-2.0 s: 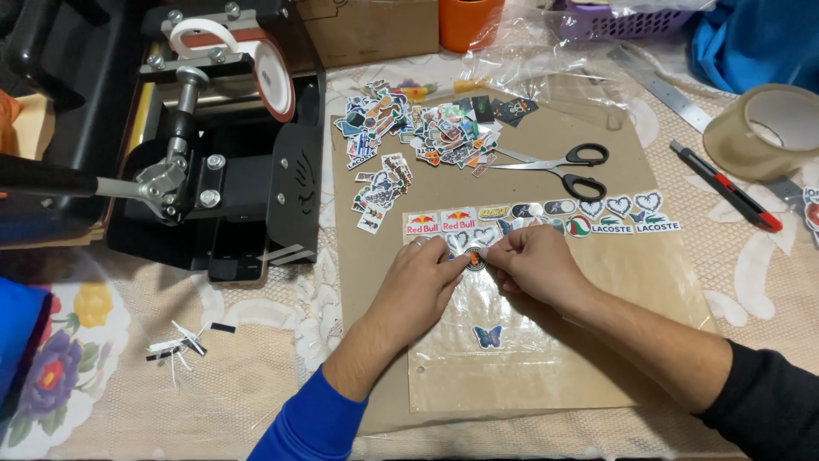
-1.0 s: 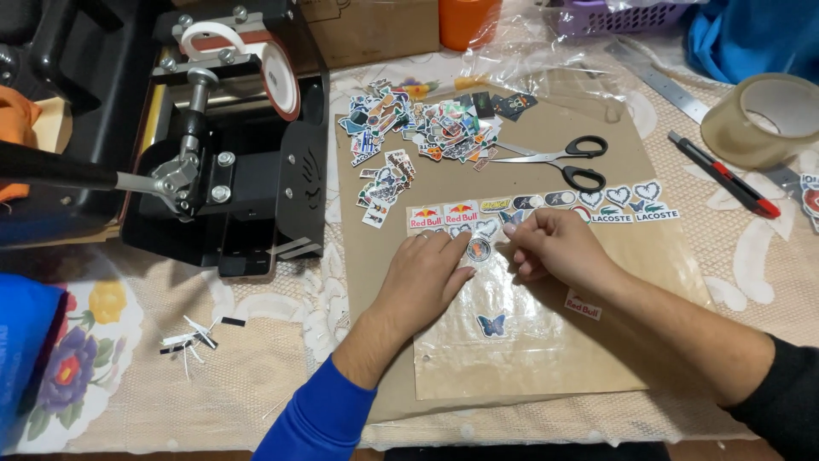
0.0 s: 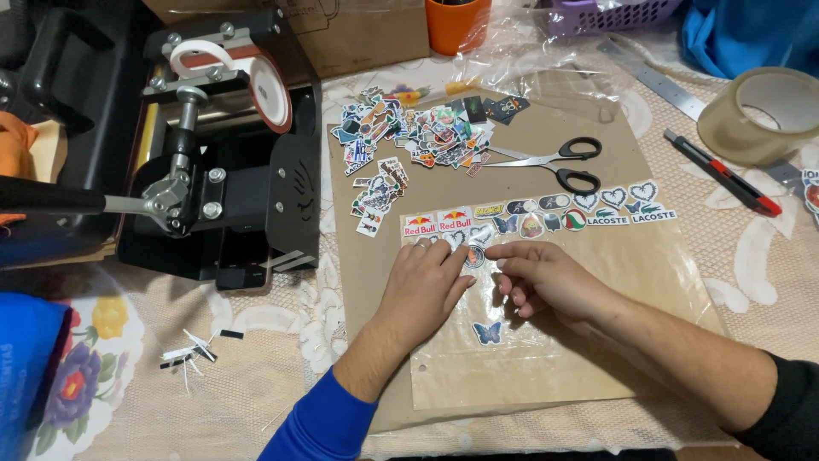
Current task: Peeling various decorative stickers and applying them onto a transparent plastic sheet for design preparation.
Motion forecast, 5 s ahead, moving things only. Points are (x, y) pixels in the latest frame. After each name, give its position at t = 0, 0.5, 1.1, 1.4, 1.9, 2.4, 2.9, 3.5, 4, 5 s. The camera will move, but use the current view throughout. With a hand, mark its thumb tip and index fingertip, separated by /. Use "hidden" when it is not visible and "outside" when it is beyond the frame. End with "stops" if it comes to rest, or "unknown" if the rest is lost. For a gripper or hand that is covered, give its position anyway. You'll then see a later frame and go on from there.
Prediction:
round black and orange sticker: (473, 256) (474, 259) (478, 257) (477, 266) (483, 272) (461, 256) (454, 239) (454, 244) (457, 247) (456, 253)
left hand: (472, 278)/(467, 250) (471, 272)/(472, 243) (465, 258)/(477, 244) (473, 257)/(475, 255) (470, 304)/(481, 282) (457, 277)/(449, 262) (447, 246)/(445, 237) (446, 248)/(448, 237) (448, 250)/(453, 237) (449, 255)/(450, 243)
right hand: (500, 264)/(490, 257) (499, 265)/(487, 258) (503, 269)/(489, 241) (502, 271)/(489, 242) (502, 301)/(508, 287) (523, 248)/(517, 244) (489, 262)/(490, 252) (487, 245)/(492, 250) (479, 268)/(467, 256) (478, 260)/(466, 247)

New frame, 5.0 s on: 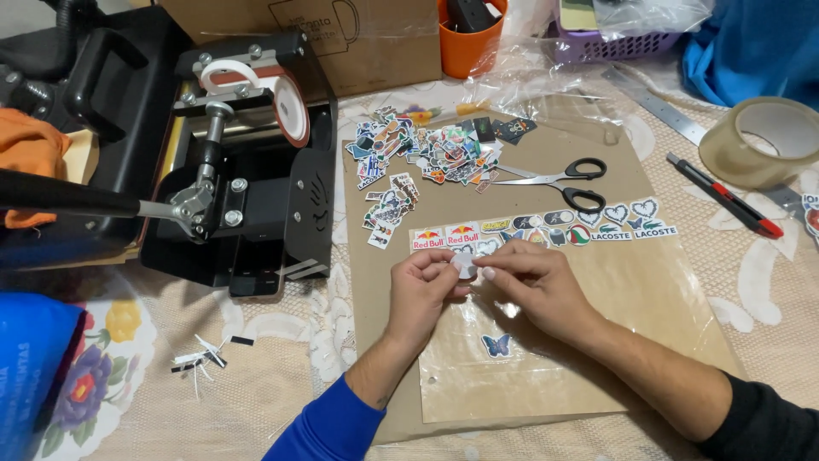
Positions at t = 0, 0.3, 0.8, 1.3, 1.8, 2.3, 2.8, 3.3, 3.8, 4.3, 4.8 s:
round black and orange sticker: (465, 265) (472, 265) (477, 265) (478, 256) (479, 272) stops
left hand: (457, 267)/(459, 256) (464, 268)/(467, 247) (461, 261)/(465, 262) (451, 256)/(455, 248) (461, 280)/(468, 269) (464, 283)/(479, 275) (466, 286)/(475, 281) (285, 286)/(272, 273) (273, 279)/(272, 281) (264, 284)/(268, 285) (271, 276)/(273, 278)
right hand: (487, 272)/(475, 259) (485, 281)/(483, 274) (483, 276)/(479, 274) (493, 253)/(492, 259) (497, 267)/(498, 276) (490, 266)/(498, 276) (487, 267)/(499, 272) (490, 272)/(500, 270) (533, 260)/(551, 268) stops

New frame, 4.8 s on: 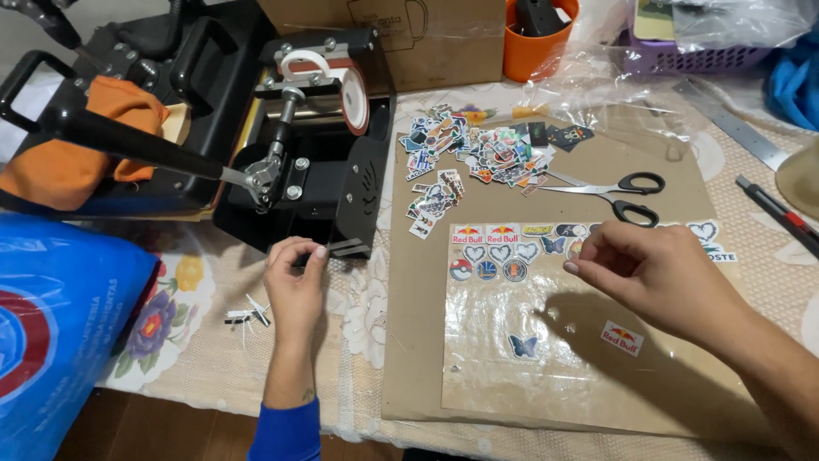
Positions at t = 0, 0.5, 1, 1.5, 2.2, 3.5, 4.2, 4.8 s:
clear tape strip: (343, 243) (341, 244) (570, 227) (608, 216) (624, 216) (619, 204) (621, 208) (620, 211)
left hand: (319, 247)/(320, 249) (319, 253)/(320, 255) (518, 242)/(514, 240) (573, 216)/(574, 215) (583, 215)/(583, 212) (598, 203)/(596, 212) (582, 206)/(588, 138) (586, 209)/(599, 185)
right hand: (570, 268)/(592, 275) (579, 264)/(599, 270) (627, 223)/(628, 221) (717, 209)/(721, 171) (666, 218)/(676, 213) (662, 207)/(665, 207) (637, 244)/(666, 205) (654, 208)/(668, 207)

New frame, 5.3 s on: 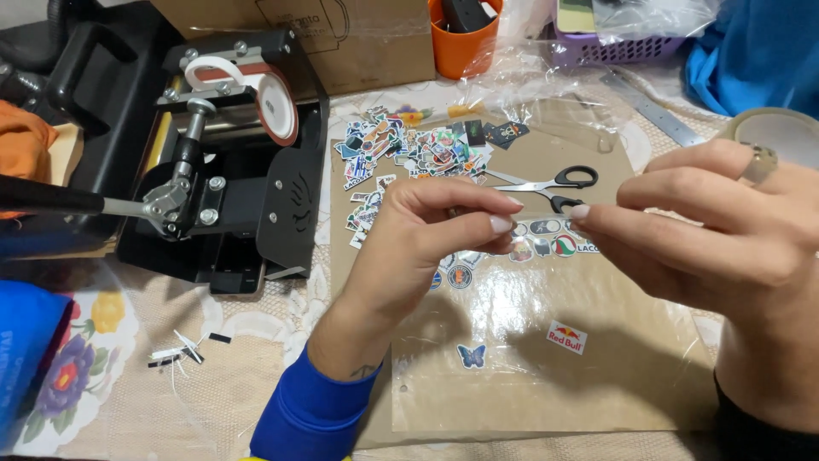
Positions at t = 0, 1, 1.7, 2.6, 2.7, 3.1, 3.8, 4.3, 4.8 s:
black-handled scissors: (544, 187) (544, 187) (544, 187) (544, 187) (544, 187) (544, 187) (554, 192) (539, 224) (496, 237)
clear tape strip: (544, 219) (557, 216) (547, 209) (525, 196) (533, 196) (527, 170) (490, 171) (480, 160) (489, 173)
left hand: (506, 226)/(517, 206) (524, 216)/(526, 201) (529, 214)/(526, 199) (525, 206)/(516, 168) (525, 205)/(525, 188) (501, 191)/(505, 168) (469, 176)/(465, 163) (458, 171)/(460, 160) (471, 176)/(473, 167)
right hand: (587, 209)/(585, 213) (584, 222)/(602, 218) (568, 214)/(577, 211) (563, 202)/(566, 200) (561, 202)/(559, 197) (577, 188)/(549, 160) (590, 209)/(565, 188) (529, 271)/(555, 229) (482, 291)/(519, 258)

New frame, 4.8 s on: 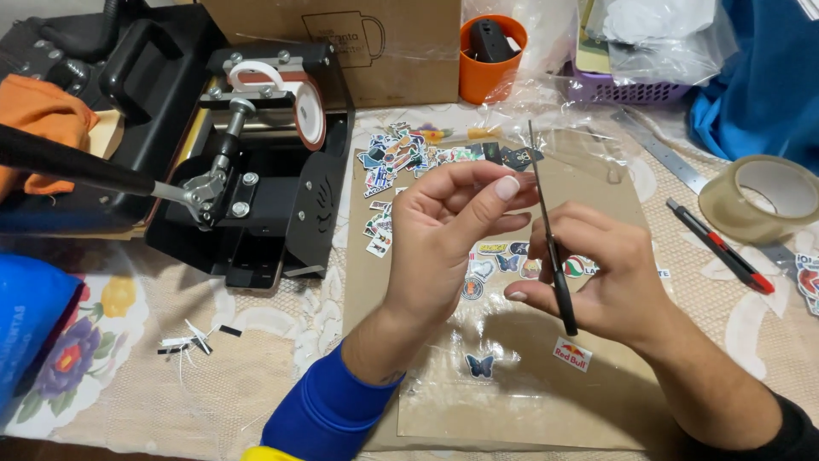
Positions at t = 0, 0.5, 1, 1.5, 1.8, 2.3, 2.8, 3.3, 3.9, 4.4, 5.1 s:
black-handled scissors: (549, 234) (561, 227) (547, 233) (586, 202) (579, 197) (588, 201) stops
clear tape strip: (527, 186) (529, 183) (492, 156) (447, 124) (348, 137) (125, 167) (150, 166) (121, 162) (123, 159) hidden hidden
small clear tape piece: hidden hidden hidden hidden (297, 135) (241, 190) (253, 187) (231, 186) (237, 182) (504, 242) (613, 340)
round red, green and white volleyball sticker: hidden hidden hidden hidden hidden hidden hidden hidden hidden (528, 267) (612, 344)
left hand: (511, 186)/(511, 180) (516, 191)/(513, 161) (503, 182)/(512, 159) (437, 165)/(421, 134) (338, 181)/(289, 151) (281, 214)/(214, 186) (174, 221)/(108, 191) (222, 235)/(164, 198) (194, 236)/(148, 191) (435, 272)/(450, 233) (579, 404)/(600, 398)
right hand: (506, 297)/(541, 269) (513, 266)/(552, 260) (522, 239)/(557, 230) (612, 224)/(597, 195) (577, 249)/(569, 205) (426, 277)/(416, 249) (387, 291)/(389, 242) (390, 247)/(378, 224) (390, 204)/(384, 200) (559, 267)/(552, 264) (667, 390)/(623, 359)

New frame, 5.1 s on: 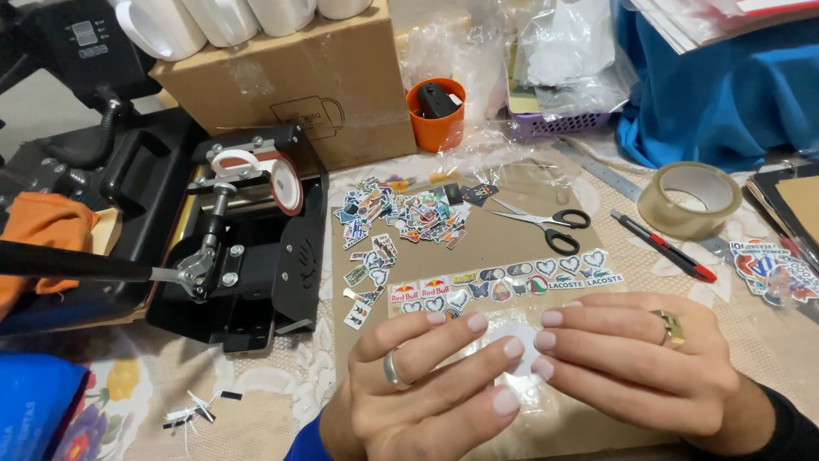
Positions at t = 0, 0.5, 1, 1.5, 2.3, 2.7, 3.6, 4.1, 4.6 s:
black-handled scissors: (539, 222) (539, 222) (539, 222) (539, 222) (539, 222) (539, 222) (539, 222) (535, 220) (526, 307)
round red, green and white volleyball sticker: (518, 350) (520, 341) (475, 306) (459, 315) (472, 294) (466, 311) stops
left hand: (489, 401)/(501, 394) (465, 365)/(424, 268) (437, 315)/(417, 262) (451, 326)/(432, 272) (450, 324)/(425, 271) (456, 336)/(449, 280) (460, 335)/(464, 291) (435, 306)/(437, 294) (447, 314)/(454, 297)
right hand: (571, 381)/(537, 361) (575, 376)/(542, 361) (489, 301)/(485, 288) (479, 318)/(474, 294) (484, 296)/(485, 301) (477, 299)/(492, 309) (483, 305)/(489, 289) (566, 236)/(542, 218) (505, 341)/(517, 310)

